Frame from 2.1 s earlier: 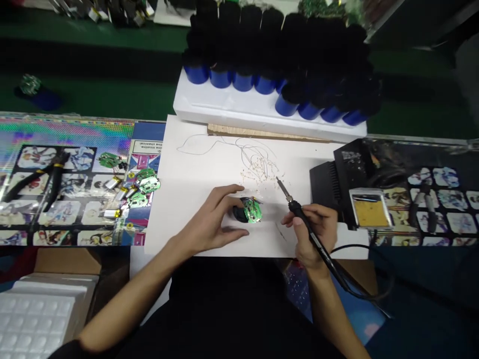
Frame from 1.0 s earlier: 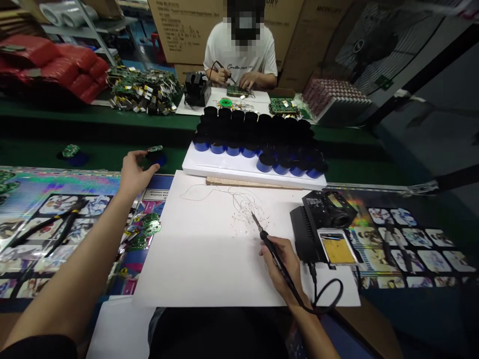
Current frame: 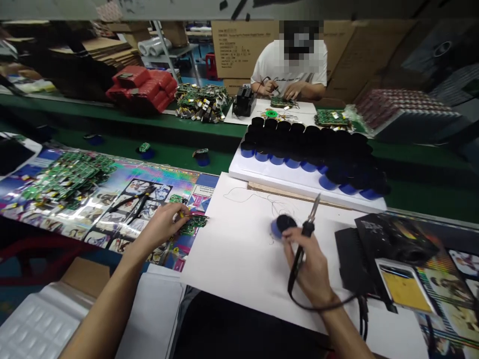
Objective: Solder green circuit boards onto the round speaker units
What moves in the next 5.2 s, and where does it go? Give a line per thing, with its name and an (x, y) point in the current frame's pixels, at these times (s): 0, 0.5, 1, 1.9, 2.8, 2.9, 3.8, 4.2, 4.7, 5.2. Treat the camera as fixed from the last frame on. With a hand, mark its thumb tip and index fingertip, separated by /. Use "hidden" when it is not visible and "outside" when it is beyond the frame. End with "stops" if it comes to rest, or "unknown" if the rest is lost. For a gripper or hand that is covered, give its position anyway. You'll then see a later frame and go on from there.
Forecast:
black soldering iron: (305, 237) (294, 263) (309, 256) (315, 280) (303, 278) (302, 278) (308, 267) (308, 266) (338, 277) (333, 286)
round blue speaker unit: (282, 226) (269, 261) (271, 261) (265, 261) (276, 263) stops
green circuit board with battery: (190, 227) (222, 214) (272, 254) (284, 267) (280, 263) stops
green circuit board with battery: (199, 220) (237, 204) stops
left hand: (190, 216)/(188, 216) (218, 213)/(216, 211) (264, 246)/(259, 237) (263, 272)/(273, 249) (273, 265)/(279, 264) (274, 265)/(279, 263) (279, 267)/(280, 266) (278, 263)/(278, 266) (272, 267)/(276, 269) (271, 266)/(274, 272)
right hand: (288, 241)/(285, 238) (276, 269)/(276, 266) (281, 255)/(293, 257) (289, 284)/(294, 278) (287, 283)/(283, 279) (287, 282)/(283, 277) (286, 270)/(290, 267) (284, 270)/(291, 267) (355, 291)/(336, 271) unknown

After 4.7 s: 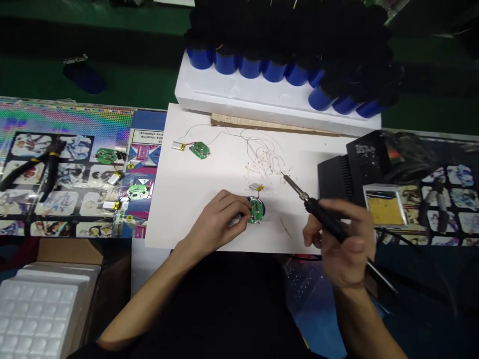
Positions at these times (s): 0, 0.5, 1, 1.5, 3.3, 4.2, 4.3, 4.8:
black soldering iron: (326, 218) (317, 227) (309, 236) (308, 237) (377, 290) (273, 229) (273, 229) (329, 247)

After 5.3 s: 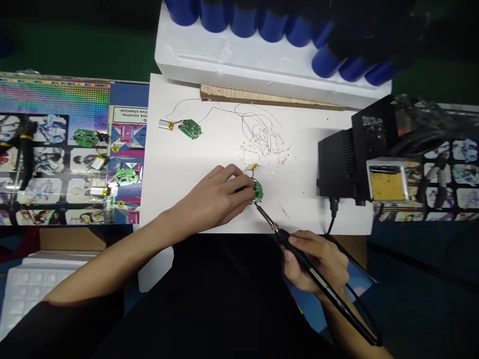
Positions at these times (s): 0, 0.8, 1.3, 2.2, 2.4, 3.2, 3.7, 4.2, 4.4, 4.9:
black soldering iron: (299, 257) (296, 265) (310, 265) (314, 193) (305, 187) (359, 38) (306, 131) (307, 206) (301, 199) (316, 200)
round blue speaker unit: (253, 190) (252, 191) (252, 191) (250, 186) (190, 136) outside stops
round blue speaker unit: (326, 60) (326, 60) (326, 60) (326, 60) (326, 60) (327, 53) (267, 123) (245, 200) (245, 200) (245, 192)
green circuit board with battery: (257, 191) (254, 191) (254, 192) (258, 186) (199, 132) outside stops
green circuit board with battery: (190, 128) (190, 128) (190, 128) (190, 128) (190, 128) (190, 128) (181, 140) (230, 179) (250, 191) (275, 194)
left hand: (251, 200)/(251, 199) (251, 200)/(250, 199) (251, 199)/(251, 198) (246, 203)/(241, 198) (204, 167)/(192, 156) (185, 127)/(189, 117) (180, 131)/(181, 118) (227, 183)/(208, 183) (253, 194)/(233, 194) (245, 214)/(246, 174)
right hand: (283, 248)/(288, 240) (284, 250)/(279, 247) (297, 256)/(299, 253) (288, 196)/(286, 193) (280, 192)/(282, 187) (321, 69)/(326, 41) (273, 146)/(272, 138) (251, 213)/(278, 209) (246, 209)/(269, 207) (270, 207)/(297, 197)

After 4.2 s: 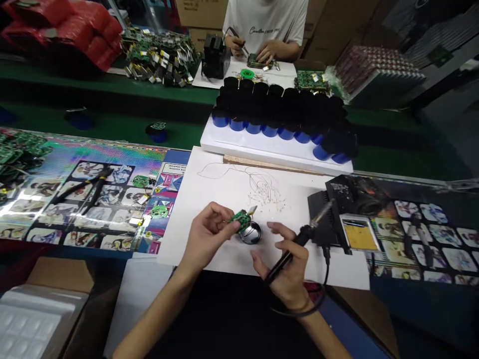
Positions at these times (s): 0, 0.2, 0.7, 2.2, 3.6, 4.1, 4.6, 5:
black soldering iron: (296, 244) (291, 238) (303, 241) (280, 235) (277, 223) (271, 224) (297, 223) (302, 235)
round blue speaker unit: (249, 232) (249, 232) (251, 231) (248, 223) stops
green circuit board with battery: (241, 219) (255, 230) (274, 235) (254, 231) (250, 223) (248, 223) (252, 226) (251, 226)
left hand: (241, 221)/(227, 221) (257, 232)/(243, 231) (250, 251)/(252, 217) (248, 224)/(243, 225) (248, 230)/(247, 226) (245, 229)/(245, 231) stops
right hand: (255, 249)/(275, 244) (251, 245)/(268, 240) (270, 246)/(289, 237) (257, 243)/(263, 243) (255, 229)/(263, 229) (251, 232)/(257, 232) (305, 225)/(299, 203) (291, 228)/(295, 230)

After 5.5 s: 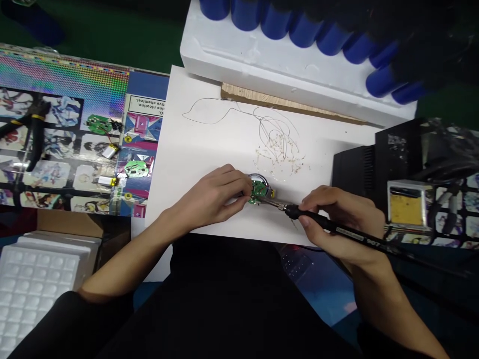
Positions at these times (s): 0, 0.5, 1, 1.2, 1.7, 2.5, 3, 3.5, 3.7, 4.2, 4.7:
black soldering iron: (318, 220) (314, 220) (315, 215) (317, 214) (338, 211) (280, 196) (284, 199) (330, 217) (348, 228) (317, 254) (313, 257)
left hand: (249, 196)/(252, 199) (249, 196)/(251, 199) (249, 195)/(251, 199) (249, 195)/(251, 199) (249, 195)/(252, 200) (249, 198)/(252, 198) (251, 203)/(254, 200) (258, 199)/(254, 200) stops
right hand: (299, 216)/(303, 212) (295, 217)/(299, 213) (294, 213)/(300, 210) (298, 211)/(305, 209) (343, 214)/(311, 185) (255, 202)/(259, 194) (263, 205)/(261, 197) (315, 214)/(309, 202) (358, 238)/(357, 215) (298, 241)/(305, 239) (293, 245)/(299, 238)

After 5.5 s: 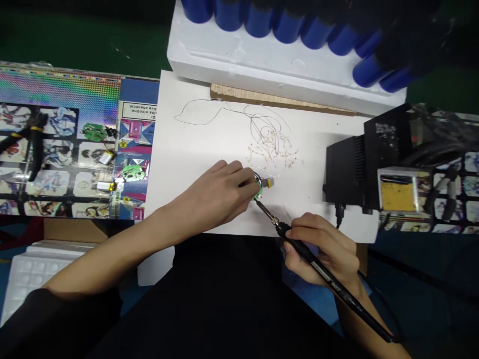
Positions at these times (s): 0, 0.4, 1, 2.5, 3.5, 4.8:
black soldering iron: (303, 250) (317, 251) (329, 218) (319, 201) (357, 22) (319, 190)
round blue speaker unit: (253, 183) (253, 183) (257, 182) (110, 25) (65, 7) (65, 7)
round blue speaker unit: (315, 32) (315, 32) (315, 32) (315, 32) (311, 36) (253, 198)
green circuit board with battery: (257, 189) (256, 190) (260, 189) (136, 28) (96, 14) (96, 14)
green circuit board with battery: (95, 132) (95, 132) (95, 132) hidden (71, 130) (267, 180)
left hand: (251, 194)/(249, 195) (251, 195)/(251, 194) (251, 195)/(249, 196) (127, 60)/(109, 41) (94, 133)/(97, 126) (280, 186)/(252, 187)
right hand: (286, 241)/(286, 235) (298, 241)/(302, 236) (313, 209)/(323, 201) (314, 199)/(313, 175) (317, 43)/(322, 25) (261, 204)/(289, 193)

